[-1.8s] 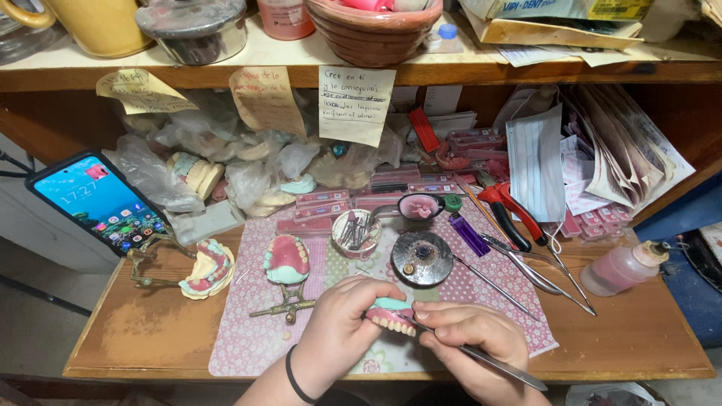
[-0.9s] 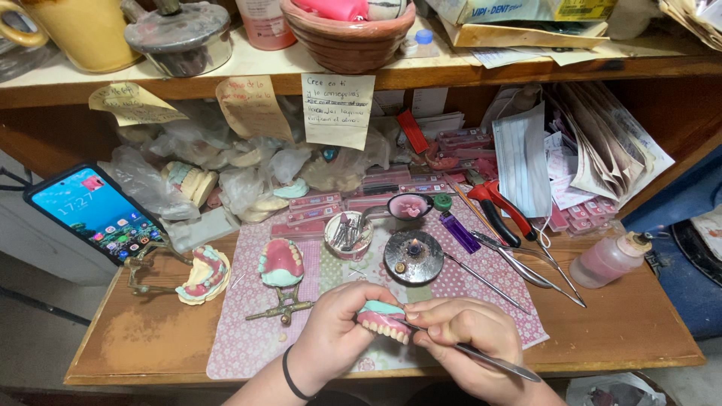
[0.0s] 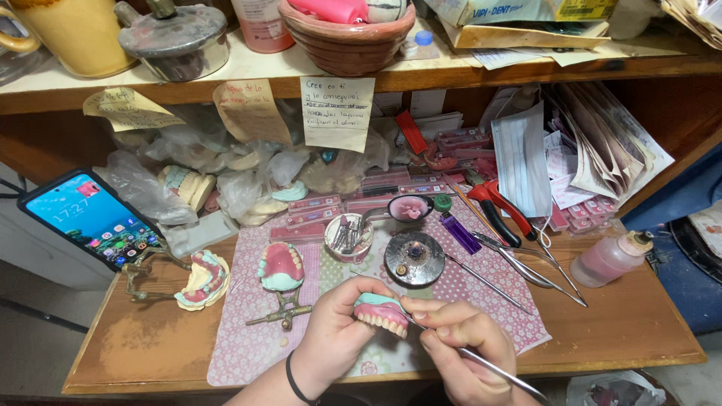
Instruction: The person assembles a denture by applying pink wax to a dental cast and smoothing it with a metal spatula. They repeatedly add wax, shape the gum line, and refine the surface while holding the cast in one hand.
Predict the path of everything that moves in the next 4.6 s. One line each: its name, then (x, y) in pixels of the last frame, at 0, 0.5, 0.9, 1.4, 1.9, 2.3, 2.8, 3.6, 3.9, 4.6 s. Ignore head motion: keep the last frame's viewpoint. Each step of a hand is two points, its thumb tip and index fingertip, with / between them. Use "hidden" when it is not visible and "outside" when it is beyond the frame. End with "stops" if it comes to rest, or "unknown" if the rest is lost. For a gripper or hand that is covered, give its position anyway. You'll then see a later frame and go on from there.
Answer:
pink wax denture with teeth: (381, 317) (381, 317) (380, 317) (388, 319) (395, 339) (379, 340) (377, 306) (370, 297) stops
teal dental cast: (378, 300) (378, 301) (381, 301) (387, 304) (398, 324) (382, 320) (379, 290) (373, 282) stops
flat metal wax spatula: (476, 358) (472, 364) (488, 341) (450, 346) (456, 346) (477, 341) (479, 347) (604, 304) (469, 364) (447, 360)
plastic torch bottle with pink liquid: (609, 259) (609, 259) (609, 259) (609, 259) (609, 259) (609, 259) (609, 259) (602, 258) (441, 314) (419, 318)
left hand: (384, 315)/(388, 299) (386, 310)/(388, 297) (390, 311)/(388, 297) (374, 316)/(394, 297) (384, 324)/(405, 315) (387, 325)/(385, 314) (382, 313)/(379, 279) (374, 301)/(367, 274) (369, 304)/(362, 272) (371, 297)/(355, 263)
right hand: (427, 339)/(441, 339) (429, 342)/(440, 347) (447, 329)/(457, 326) (411, 316)/(433, 318) (422, 309)/(434, 302) (471, 322)/(474, 309) (450, 308)/(468, 313) (565, 270)/(633, 275) (426, 347)/(472, 323) (402, 346)/(454, 331)

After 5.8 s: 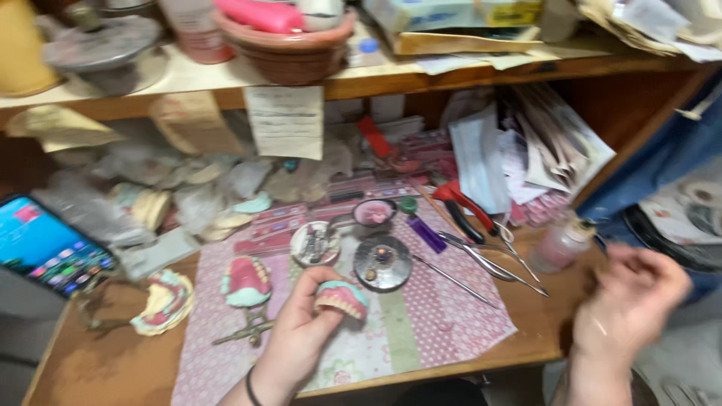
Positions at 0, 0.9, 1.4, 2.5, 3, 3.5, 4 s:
pink wax denture with teeth: (341, 302) (345, 317) (345, 319) (348, 316) (349, 319) (343, 331) (348, 348)
teal dental cast: (344, 289) (349, 303) (349, 305) (353, 300) (355, 303) (350, 316) (359, 332)
flat metal wax spatula: hidden (433, 334) (424, 333) (418, 357) (415, 365) (460, 340) (415, 346)
left hand: (346, 312)/(339, 281) (348, 320)/(355, 297) (348, 319)/(355, 299) (355, 318)/(349, 291) (358, 321)/(353, 296) (338, 315)/(352, 308) (350, 330)/(357, 324)
right hand: (612, 271)/(644, 256) (389, 334)/(404, 327) (385, 333)/(397, 329) (382, 340)/(389, 341) (386, 353)/(392, 352) (423, 318)/(436, 322) (373, 357)/(369, 316)

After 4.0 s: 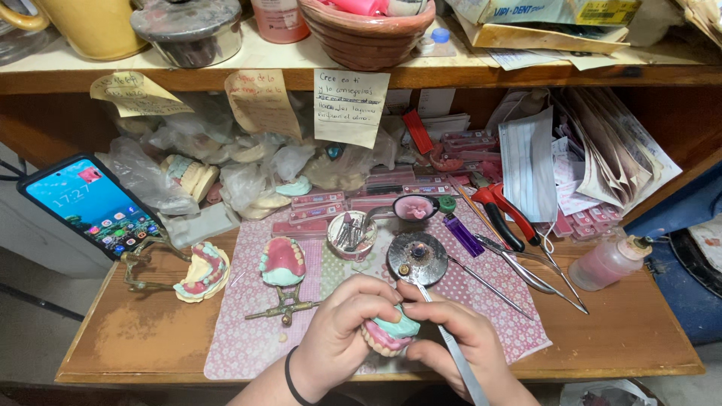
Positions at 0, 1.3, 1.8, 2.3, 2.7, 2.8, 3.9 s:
pink wax denture with teeth: (385, 339) (387, 312) (376, 299) (376, 303) (377, 307) (377, 309) (383, 334)
teal dental cast: (396, 325) (391, 298) (376, 284) (375, 288) (376, 293) (376, 294) (394, 317)
flat metal wax spatula: (451, 346) (474, 347) (426, 351) (439, 349) (428, 350) (431, 349) (464, 342)
left hand: (389, 322)/(398, 317) (388, 311)/(391, 289) (380, 304)/(379, 280) (377, 308)/(382, 280) (373, 317)/(388, 287) (375, 316)/(388, 287) (381, 318)/(393, 311)
right hand: (406, 351)/(405, 311) (448, 340)/(437, 320) (398, 360)/(408, 338) (409, 363)/(417, 341) (404, 361)/(415, 349) (406, 360)/(415, 350) (434, 345)/(444, 327)

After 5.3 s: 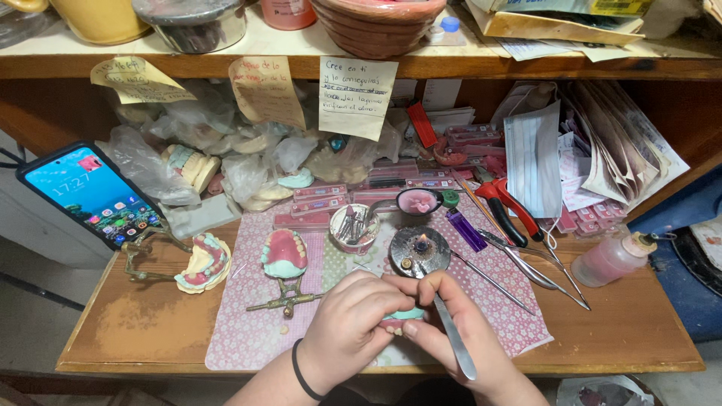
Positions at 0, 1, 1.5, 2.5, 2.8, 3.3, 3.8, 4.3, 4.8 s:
pink wax denture with teeth: (395, 326) (396, 328) (385, 313) (366, 286) stops
teal dental cast: (405, 315) (394, 319) (378, 289) (358, 271) stops
flat metal wax spatula: (449, 329) (482, 350) (564, 347) (521, 358) (543, 282) (518, 278) (496, 275) stops
left hand: (408, 317)/(410, 307) (380, 311)/(409, 302) (368, 298)/(391, 273) (364, 286)/(357, 256) (365, 286)/(358, 259) (360, 285)/(356, 255) (353, 289)/(356, 256) stops
right hand: (404, 324)/(426, 309) (456, 323)/(458, 322) (536, 299)/(515, 299) (492, 344)/(496, 331) (548, 298)/(548, 256) (477, 280)/(475, 273) (408, 326)/(402, 324) (394, 320)/(397, 320) (402, 322)/(407, 324)

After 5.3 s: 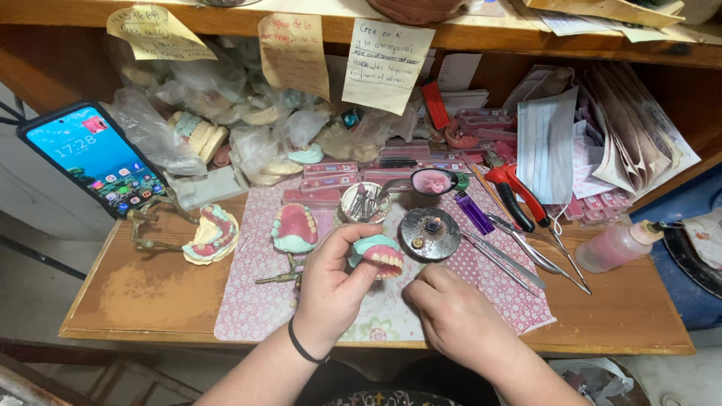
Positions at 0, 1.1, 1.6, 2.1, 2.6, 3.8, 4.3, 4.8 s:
pink wax denture with teeth: (382, 259) (383, 263) (386, 265) (390, 269) (390, 272) (396, 273) (405, 277) (405, 286)
teal dental cast: (372, 246) (366, 250) (367, 252) (368, 256) (368, 259) (371, 260) (390, 268) (403, 276)
left hand: (369, 263)/(377, 231) (373, 265)/(377, 234) (377, 264)/(379, 235) (377, 270)/(384, 241) (379, 271)/(385, 243) (386, 270)/(391, 243) (384, 277)/(405, 257) (395, 274)/(418, 259)
right hand: (414, 298)/(412, 300) (480, 301)/(488, 299) (559, 273)/(562, 280) (568, 279)/(575, 272) (572, 278)/(596, 294) (565, 290)/(581, 299) (582, 277)/(582, 287) (594, 285)/(578, 295)

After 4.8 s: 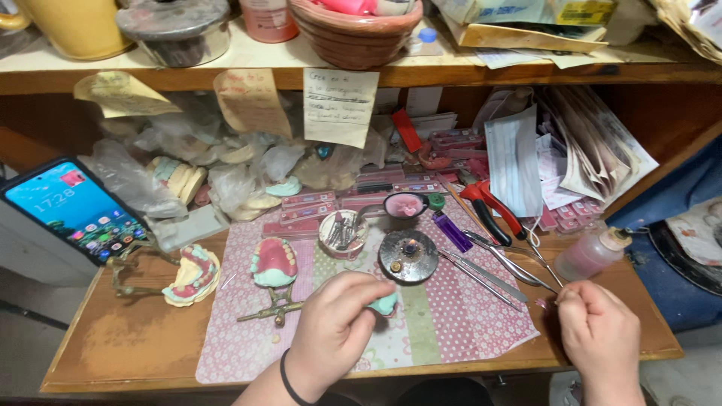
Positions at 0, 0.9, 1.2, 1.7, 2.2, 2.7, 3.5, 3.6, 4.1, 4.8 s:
pink wax denture with teeth: (381, 314) (385, 327) (384, 327) (378, 321) (389, 307) (377, 270) (385, 279) stops
teal dental cast: (384, 302) (384, 310) (384, 309) (382, 309) (374, 321) stops
plastic torch bottle with pink liquid: (590, 254) (590, 254) (590, 254) (590, 254) (590, 254) (549, 279) (430, 303) (432, 302) (431, 307) (435, 298)
left hand: (368, 304)/(390, 287) (379, 320)/(385, 290) (380, 321)/(381, 286) (389, 318)/(365, 314) (390, 336)/(383, 312) (360, 262)/(369, 266) (380, 296)/(387, 280) (380, 296)/(387, 280) (377, 291)/(387, 275) (378, 292)/(385, 282)
right hand: (574, 297)/(561, 308) (549, 290)/(539, 275) (540, 286)/(552, 283) (505, 286)/(508, 275) (585, 270)/(647, 268) (513, 288)/(566, 258) (402, 325)/(433, 283) (406, 323)/(435, 285) (409, 328)/(432, 290) (411, 317)/(440, 278)

